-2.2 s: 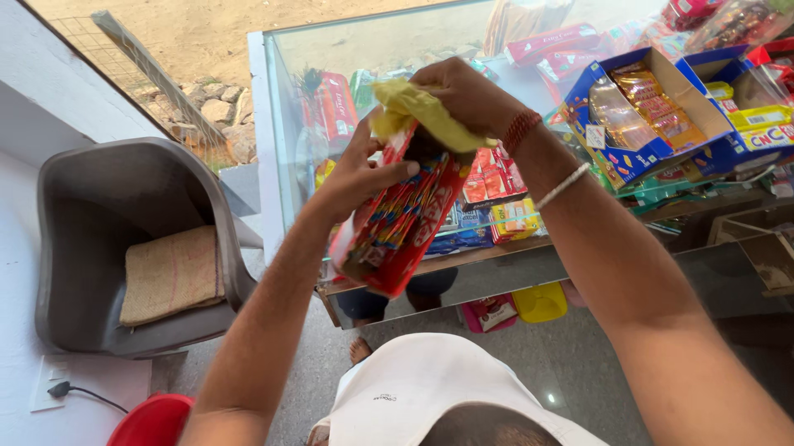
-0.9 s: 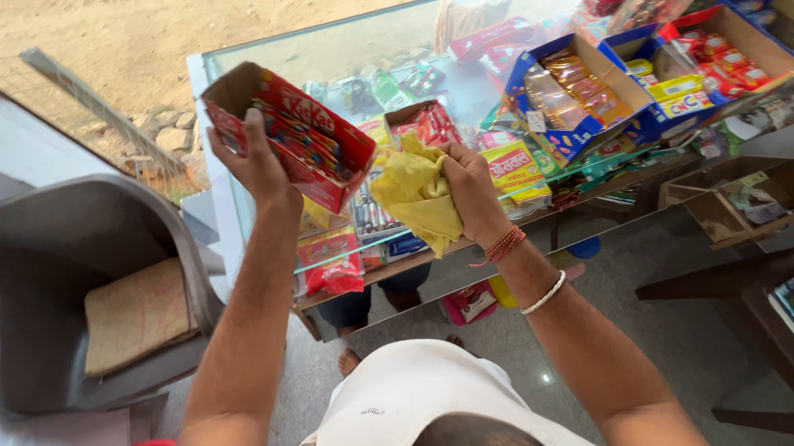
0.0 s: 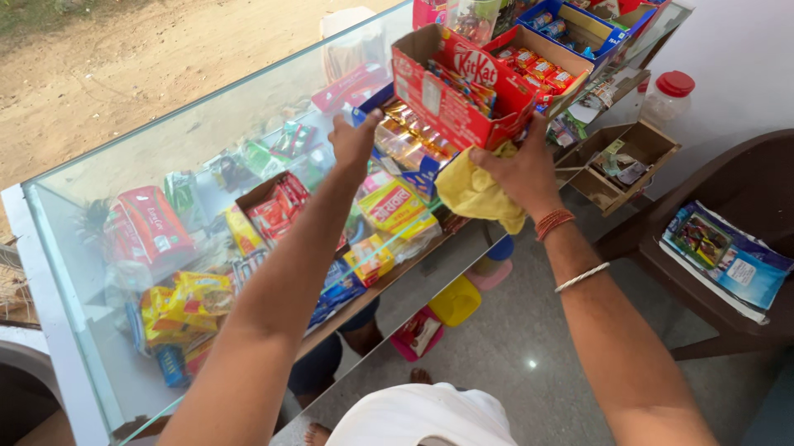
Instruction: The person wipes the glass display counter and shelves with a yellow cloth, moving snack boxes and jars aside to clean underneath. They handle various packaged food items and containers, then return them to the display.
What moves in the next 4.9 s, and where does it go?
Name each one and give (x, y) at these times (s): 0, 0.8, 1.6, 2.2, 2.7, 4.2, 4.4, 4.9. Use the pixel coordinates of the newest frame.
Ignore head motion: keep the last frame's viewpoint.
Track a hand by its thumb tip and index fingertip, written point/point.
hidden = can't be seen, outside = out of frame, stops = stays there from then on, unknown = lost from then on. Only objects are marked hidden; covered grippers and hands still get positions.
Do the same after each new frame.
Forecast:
yellow cloth: (479, 188) (467, 198) (467, 246) (454, 203) (470, 187) (347, 233) (271, 237) (235, 254)
red KitKat box: (459, 89) (438, 109) (424, 106) stops
blue box of gold-wrapped chocolates: (407, 139) (406, 155) (410, 157) (404, 153) (403, 153) (396, 152) stops
dark box of red sachets: (275, 208) (275, 208) (275, 208) (275, 208) (275, 208) (270, 237) (252, 247) (249, 252)
left hand: (380, 113)/(338, 113) (402, 136)/(378, 127) (411, 151)/(385, 145) (398, 143)/(367, 137) (398, 142)/(366, 136) (234, 265)/(231, 254) (242, 275)/(199, 260) (296, 297)/(197, 279)
right hand: (474, 155)/(521, 112) (446, 172)/(494, 130) (462, 225)/(463, 214) (460, 179)/(469, 156) (472, 158)/(491, 134) (358, 227)/(350, 205) (300, 241)/(279, 222) (257, 249)/(230, 237)

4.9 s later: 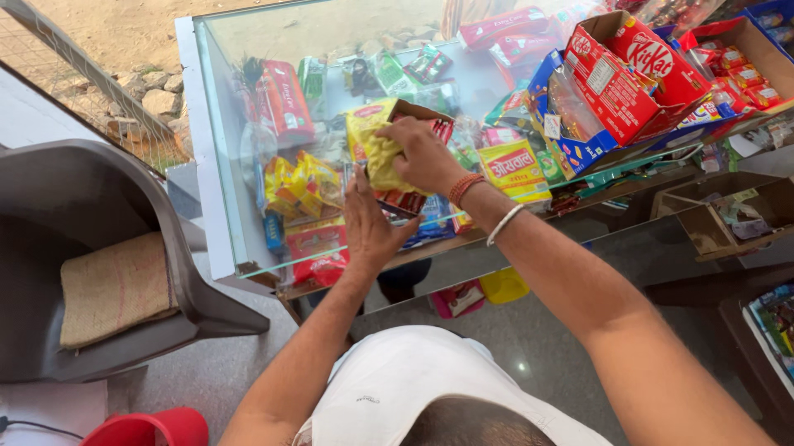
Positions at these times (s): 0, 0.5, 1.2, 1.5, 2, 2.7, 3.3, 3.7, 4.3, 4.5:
yellow cloth: (382, 159) (414, 132) (347, 173) (415, 99) (438, 153) (458, 147) (407, 186) (443, 142) (405, 150) (424, 140)
dark box of red sachets: (414, 159) (404, 172) (418, 157) (413, 166) (400, 153) (395, 167) (363, 151) (373, 155) (385, 184) (390, 186)
left hand: (422, 218)/(356, 165) (418, 221)/(353, 164) (418, 223)/(354, 174) (418, 224)/(371, 168) (417, 208)/(358, 163) (381, 232)/(346, 160) (330, 164)/(292, 163) (333, 165)/(303, 151) (358, 164)/(359, 141) (359, 165)/(365, 147)
right hand: (403, 161)/(384, 141) (439, 117)/(418, 101) (361, 176)/(340, 166) (433, 84)/(421, 72) (447, 174)/(448, 154) (468, 124)/(449, 130) (420, 170)/(436, 155) (473, 133)/(453, 133) (428, 126)/(424, 115) (438, 123)/(422, 123)

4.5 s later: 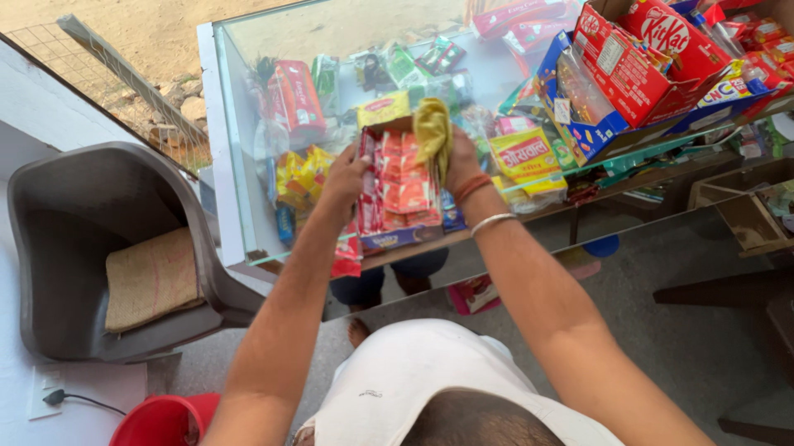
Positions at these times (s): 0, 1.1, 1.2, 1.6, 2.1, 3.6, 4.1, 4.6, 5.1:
yellow cloth: (432, 134) (508, 153) (506, 153) (478, 125) (520, 112) (524, 171) (421, 214) (475, 209) (482, 196)
dark box of red sachets: (398, 181) (342, 168) (342, 173) (340, 173) (350, 165) (350, 186) (341, 187) (359, 192) (392, 181)
left hand: (367, 161)/(373, 143) (301, 166)/(299, 145) (300, 168)/(297, 147) (300, 171)/(297, 151) (310, 163)/(300, 142) (312, 170)/(305, 148) (301, 168)/(294, 145) (318, 171)/(313, 148) (350, 160)/(344, 137)
right hand: (445, 116)/(429, 116) (519, 154)/(537, 125) (522, 160)/(534, 131) (467, 133)/(477, 106) (503, 108)/(502, 82) (533, 159)/(542, 142) (421, 214)/(422, 206) (475, 210)/(475, 203) (461, 209)/(455, 200)

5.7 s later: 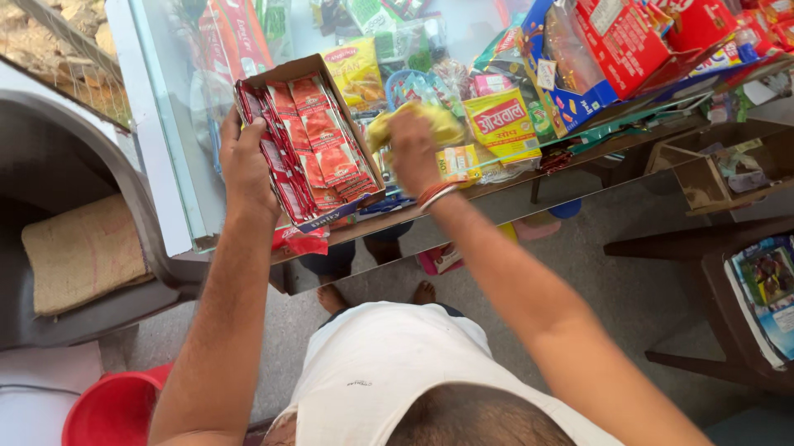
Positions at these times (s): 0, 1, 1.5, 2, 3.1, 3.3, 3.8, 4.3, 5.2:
yellow cloth: (416, 126) (442, 131) (424, 137) (347, 193) (335, 144) (358, 134) (386, 108) (418, 91) (415, 120)
dark box of red sachets: (309, 142) (320, 106) (292, 88) (369, 80) (508, 85) stops
left hand: (256, 122)/(247, 93) (263, 79)/(256, 50) (231, 64)/(230, 39) (315, 53)/(311, 33) (426, 113)/(415, 90) (374, 162)/(341, 113) (388, 145)/(388, 96) (433, 136)/(433, 86) (425, 162)/(424, 113)
right hand: (397, 141)/(389, 125) (435, 130)/(427, 121) (421, 134)/(417, 125) (341, 163)/(339, 135) (503, 145)/(528, 117) (397, 167)/(391, 137) (404, 134)/(400, 114) (396, 128)/(425, 83) (389, 164)/(431, 114)

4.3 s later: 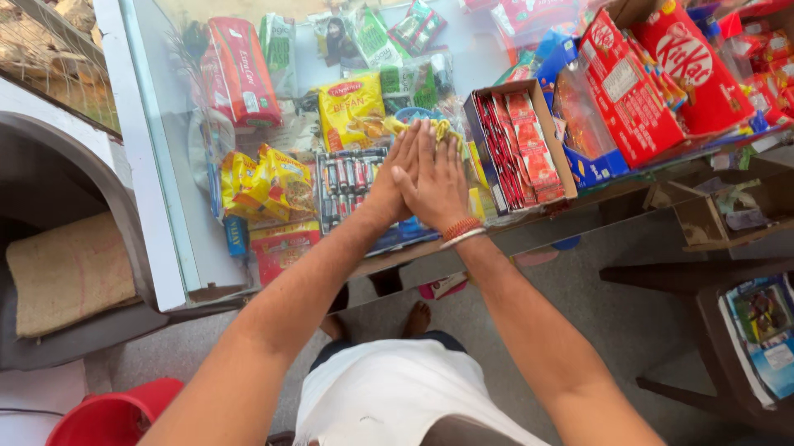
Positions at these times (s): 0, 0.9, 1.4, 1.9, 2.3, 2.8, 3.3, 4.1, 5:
yellow cloth: (422, 134) (416, 167) (404, 84) (363, 163) (398, 203) (229, 240) (247, 254) (204, 131) (208, 168)
left hand: (435, 183)/(438, 133) (425, 214)/(427, 165) (418, 129)/(419, 76) (385, 211)/(379, 166) (393, 245)/(396, 205) (240, 290)/(231, 246) (232, 296)/(254, 264) (166, 156)/(197, 151) (218, 201)/(230, 165)
right hand: (396, 175)/(429, 129) (387, 216)/(433, 164) (382, 104)/(422, 64) (354, 199)/(365, 159) (380, 243)/(398, 193) (210, 324)/(229, 233) (285, 280)/(269, 264) (231, 134)/(237, 131) (253, 170)/(255, 167)

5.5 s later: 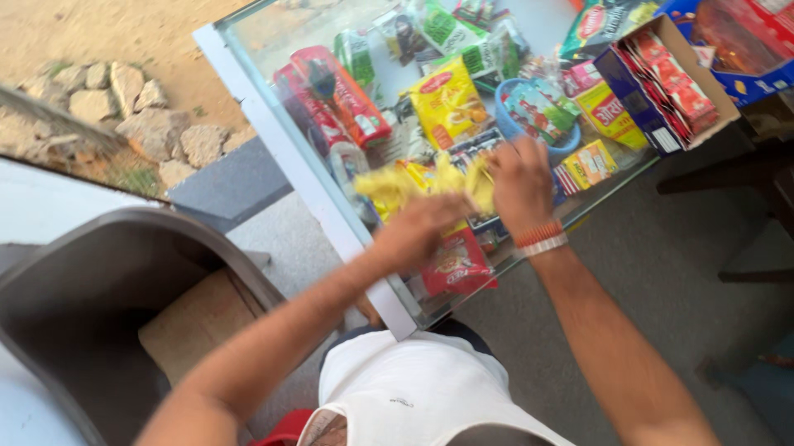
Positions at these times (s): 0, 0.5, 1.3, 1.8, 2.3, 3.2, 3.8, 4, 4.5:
yellow cloth: (424, 183) (411, 160) (526, 161) (440, 79) (509, 82) outside (454, 2) outside (405, 175)
left hand: (438, 233)/(471, 213) (438, 201)/(457, 179) (529, 214)/(547, 183) (393, 95)/(413, 62) (499, 152)/(515, 125) (456, 34)/(465, 17) (427, 54)/(442, 36) outside (397, 199)/(395, 182)
right hand: (491, 165)/(496, 161) (467, 149)/(472, 141) (529, 172)/(556, 149) (402, 85)/(418, 46) (524, 127)/(526, 107) (482, 25)/(489, 5) (449, 33)/(459, 18) outside (431, 226)/(421, 205)

